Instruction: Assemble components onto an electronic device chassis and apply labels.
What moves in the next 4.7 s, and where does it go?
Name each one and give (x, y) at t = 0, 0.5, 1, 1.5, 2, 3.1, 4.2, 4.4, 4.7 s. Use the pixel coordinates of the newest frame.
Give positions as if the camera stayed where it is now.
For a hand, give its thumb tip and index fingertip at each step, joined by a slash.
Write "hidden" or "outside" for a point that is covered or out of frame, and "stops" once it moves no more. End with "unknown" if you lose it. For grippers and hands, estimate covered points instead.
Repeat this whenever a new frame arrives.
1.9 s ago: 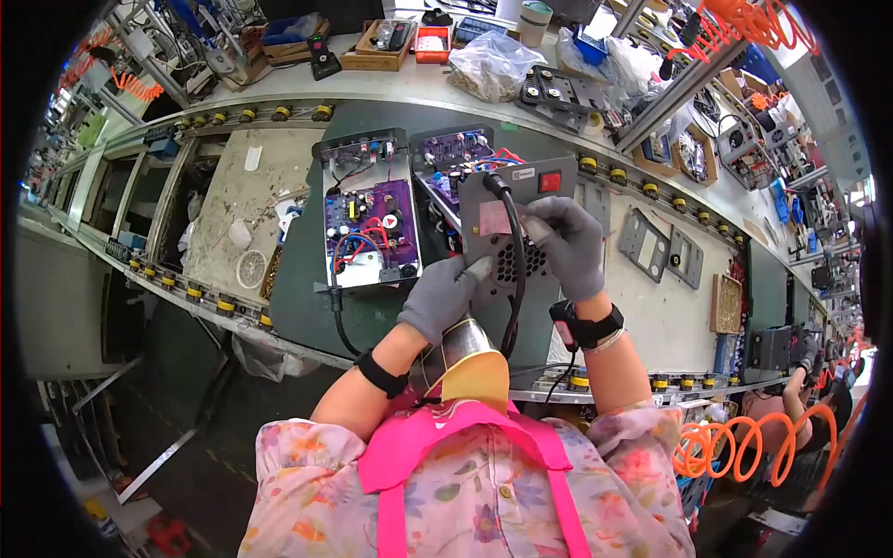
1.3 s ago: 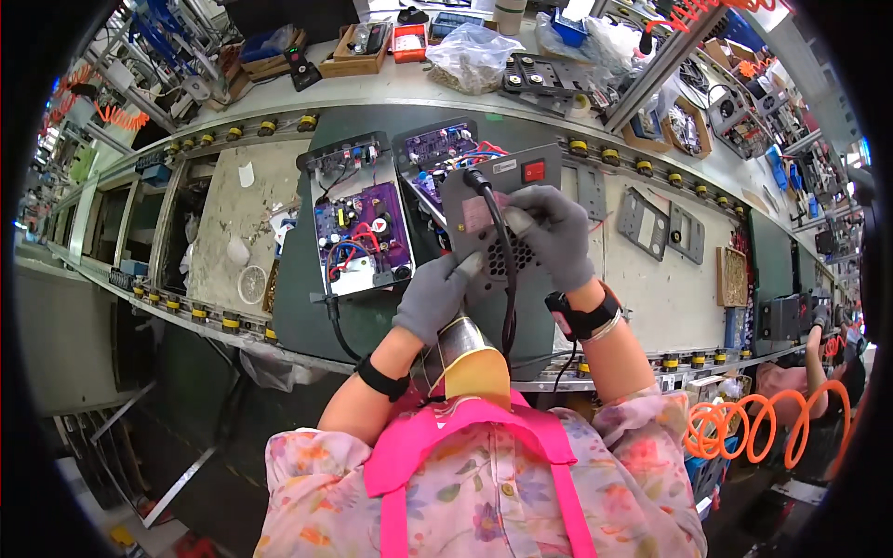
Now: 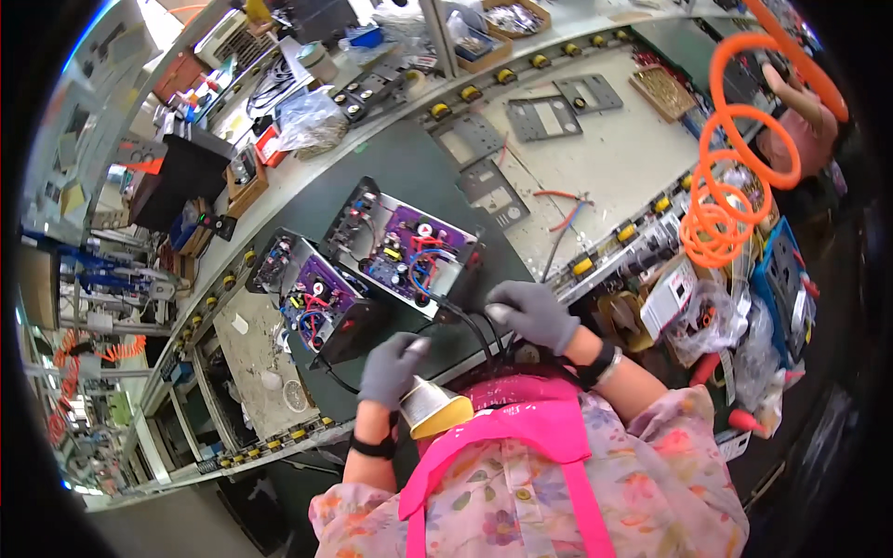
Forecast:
yellow-backed strip of silver labels: (433, 406) (621, 301) (737, 264) (727, 264) (690, 263) (751, 272) (750, 304) (758, 302) (763, 288)
left hand: (425, 339)/(420, 340) (606, 335)/(603, 298) (548, 342)/(543, 290) (275, 340)/(265, 324) (305, 340)/(305, 332) (304, 343)/(298, 338) (305, 338)/(294, 334) (289, 338)/(284, 333) (297, 349)/(289, 341)
right hand: (490, 317)/(489, 312) (623, 349)/(621, 320) (750, 273)/(765, 253) (764, 278)/(773, 268) (694, 309)/(707, 293) (759, 329)/(779, 322) (746, 340)/(748, 331) (757, 332)/(761, 325) (652, 285)/(647, 271)

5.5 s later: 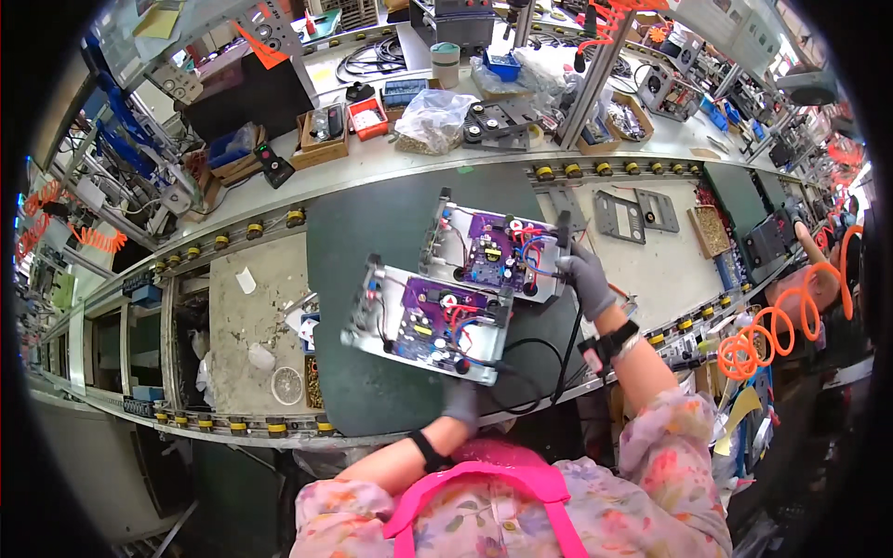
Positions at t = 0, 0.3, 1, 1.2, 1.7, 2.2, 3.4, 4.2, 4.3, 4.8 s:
open metal chassis with purple circuit board: (497, 252) (501, 245) (501, 245) (502, 242) (453, 249) (396, 300) (398, 302) (398, 308) (410, 307) (410, 307)
open metal chassis with purple circuit board: (430, 322) (436, 327) (441, 336) (488, 347) (488, 360) (515, 316) (499, 255) stops
left hand: (477, 369)/(479, 359) (430, 389)/(445, 393) (413, 189)/(422, 196) (436, 199)/(445, 206) (386, 244)/(401, 257) (362, 357)/(363, 334) (400, 373)/(365, 327) (430, 369)/(436, 365) (434, 356)/(436, 356) (407, 356)/(418, 353)
right hand: (562, 260)/(554, 244) (571, 249)/(574, 232) (506, 377)/(529, 337) (558, 354)/(565, 334) (559, 369)/(557, 354) (548, 248)/(537, 248) (526, 315)/(558, 286) (549, 306)/(561, 304) (538, 313)/(551, 314) (525, 325)/(532, 322)

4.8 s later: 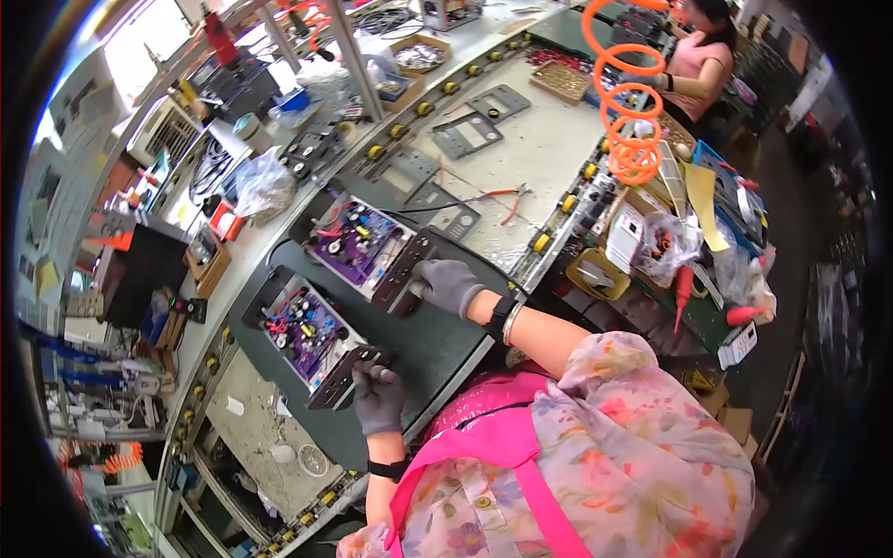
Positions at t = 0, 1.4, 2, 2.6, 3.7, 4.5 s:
white and red front panel sticker: hidden (565, 257) (411, 374) (401, 375) (403, 365) (382, 421)
white sticker backing paper with holes: hidden hidden hidden hidden (346, 433) (424, 433)
left hand: (349, 373)/(356, 365) (364, 364)/(369, 364) (407, 368)/(420, 359) (402, 370)/(410, 361) (321, 464)/(312, 447) (427, 421)/(404, 417)
right hand: (417, 283)/(425, 276) (590, 233)/(586, 231) (427, 368)/(406, 356) (419, 376)/(398, 358) (442, 317)/(437, 320) (446, 429)/(390, 412)

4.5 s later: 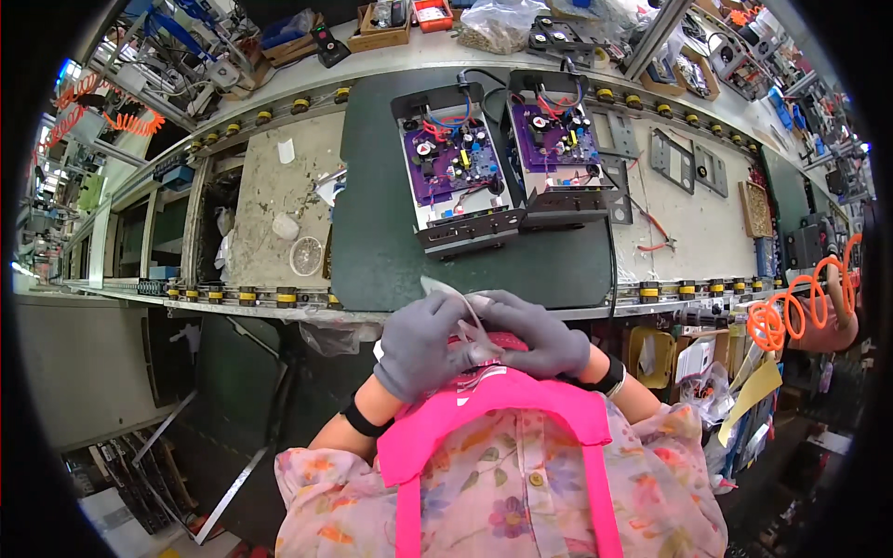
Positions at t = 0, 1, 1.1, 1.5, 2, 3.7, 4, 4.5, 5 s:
white and red front panel sticker: (449, 299) (471, 236) (471, 235) (471, 237) (472, 238) (470, 231) stops
white sticker backing paper with holes: (474, 345) (414, 300) (413, 300) (413, 300) (416, 299) (347, 290) (391, 303) (460, 320) (506, 326)
left hand: (490, 339)/(470, 313) (424, 249)/(421, 251) (422, 250)/(420, 252) (425, 249)/(415, 256) (425, 250)/(417, 257) (425, 241)/(403, 246) (405, 248)/(392, 228) (460, 288)/(467, 277) (501, 298)/(511, 299)
right hand: (495, 360)/(465, 299) (519, 230)/(518, 227) (518, 230)/(517, 227) (516, 229)/(517, 227) (518, 228)/(518, 226) (510, 222)/(527, 223) (559, 260)/(572, 268) (698, 354)/(705, 351) (699, 360)/(704, 356)

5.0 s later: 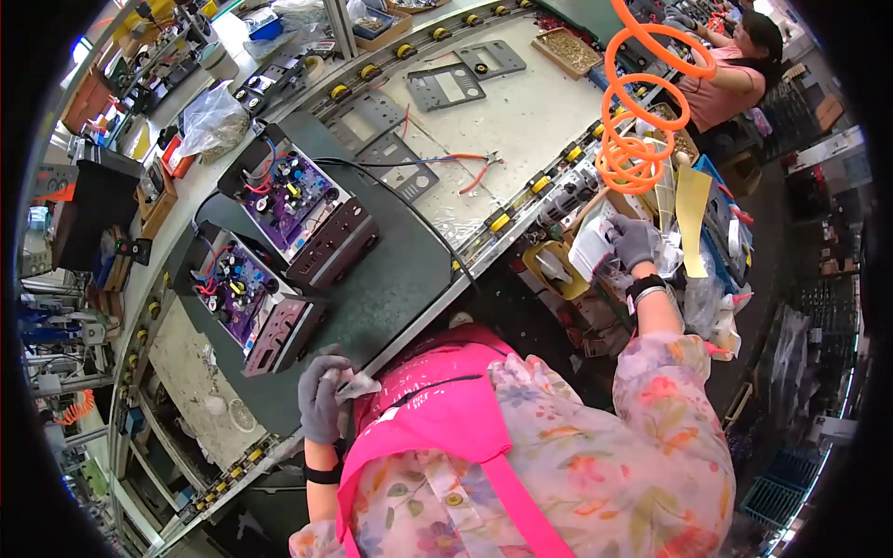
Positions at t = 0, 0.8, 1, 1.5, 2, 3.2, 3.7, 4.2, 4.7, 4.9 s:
white and red front panel sticker: (596, 246) (472, 295) (370, 317) (334, 336) (329, 335) (315, 339) (332, 323) (332, 323) (340, 284) (334, 260)
white sticker backing paper with holes: (357, 386) (392, 336) (392, 362) (387, 382) (385, 380) (375, 385) (321, 388) hidden hidden hidden
white sticker backing paper with holes: hidden hidden hidden hidden hidden hidden (349, 387) (386, 376) (361, 348) (358, 309)
left hand: (334, 371)/(346, 363) (398, 333)/(415, 326) (392, 310)/(409, 308) (348, 320)/(369, 323) (352, 326)/(373, 327) (346, 338)/(361, 334) (302, 367)/(310, 355) (376, 337)/(357, 329) (321, 314)/(332, 302) (317, 289)/(323, 277)
right hand: (609, 231)/(611, 222) (511, 281)/(511, 271) (402, 331)/(394, 313) (374, 345)/(357, 321) (372, 345)/(359, 321) (374, 352)/(350, 328) (407, 276)/(399, 272) (391, 283)/(386, 278) (393, 243)/(390, 241) (375, 225)/(375, 225)

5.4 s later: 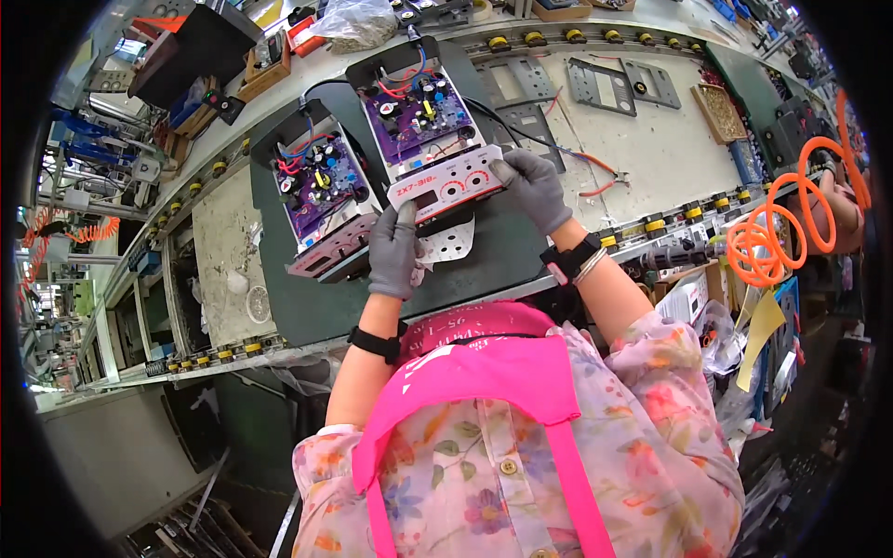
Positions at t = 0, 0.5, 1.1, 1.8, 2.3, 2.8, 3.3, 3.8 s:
white sticker backing paper with holes: (445, 243) (448, 242) (445, 238) (437, 243) (429, 258) (420, 302) (351, 379) (346, 354)
left hand: (408, 204)/(417, 201) (410, 201)/(419, 208) (406, 195)/(413, 211) (403, 198)/(405, 214) (397, 201)/(392, 218) (404, 247)/(404, 230) (321, 358)/(320, 342) (308, 365)/(312, 354)
right hand: (492, 167)/(494, 167) (492, 165)/(495, 169) (489, 162)/(498, 164) (480, 169)/(501, 166) (498, 170)/(526, 176) (709, 314)/(709, 305) (699, 325)/(713, 309) (707, 321)/(723, 299)

